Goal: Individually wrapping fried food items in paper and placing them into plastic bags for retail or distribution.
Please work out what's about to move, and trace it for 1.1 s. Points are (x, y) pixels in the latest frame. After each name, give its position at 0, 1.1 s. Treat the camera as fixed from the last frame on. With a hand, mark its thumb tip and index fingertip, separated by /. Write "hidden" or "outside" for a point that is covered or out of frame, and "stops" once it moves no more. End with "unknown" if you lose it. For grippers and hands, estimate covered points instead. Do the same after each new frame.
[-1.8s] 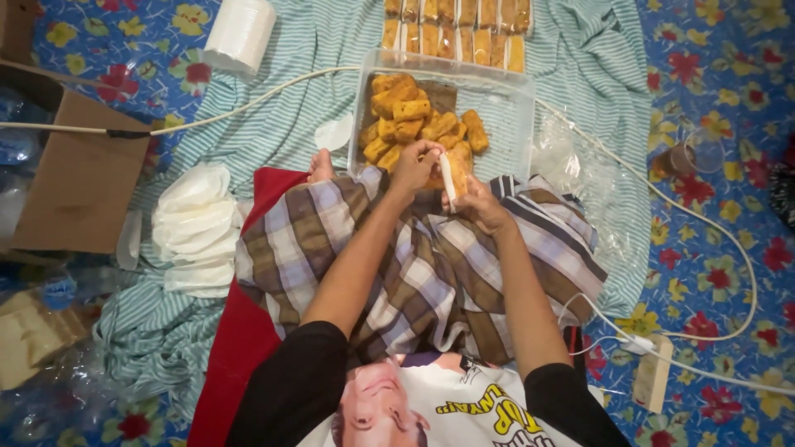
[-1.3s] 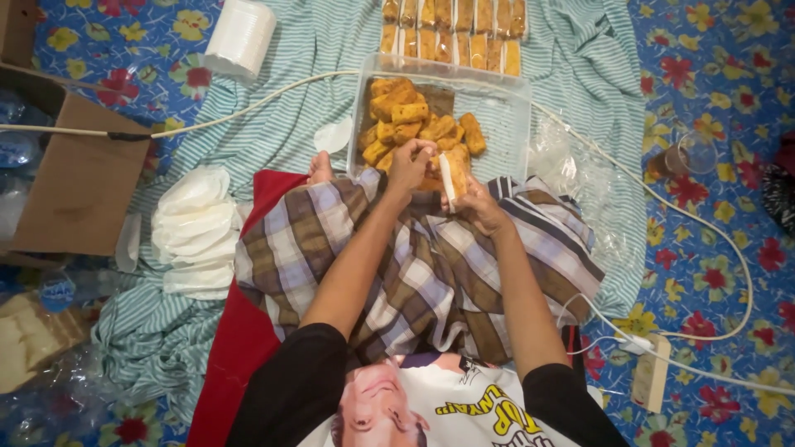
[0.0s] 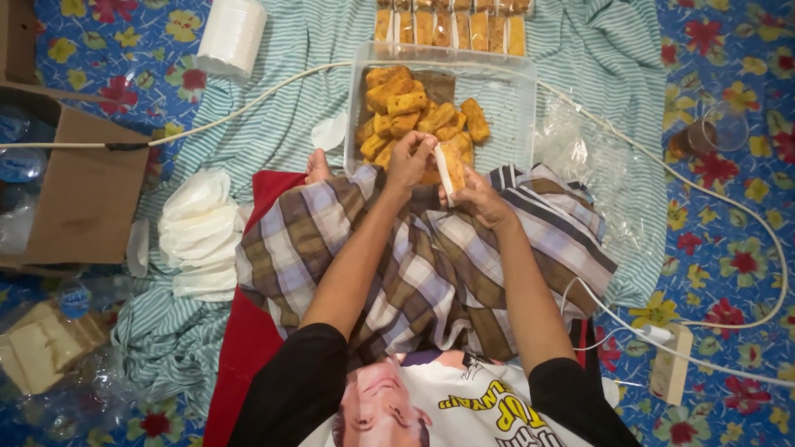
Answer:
left hand: (432, 139)/(435, 139) (452, 150)/(440, 139)

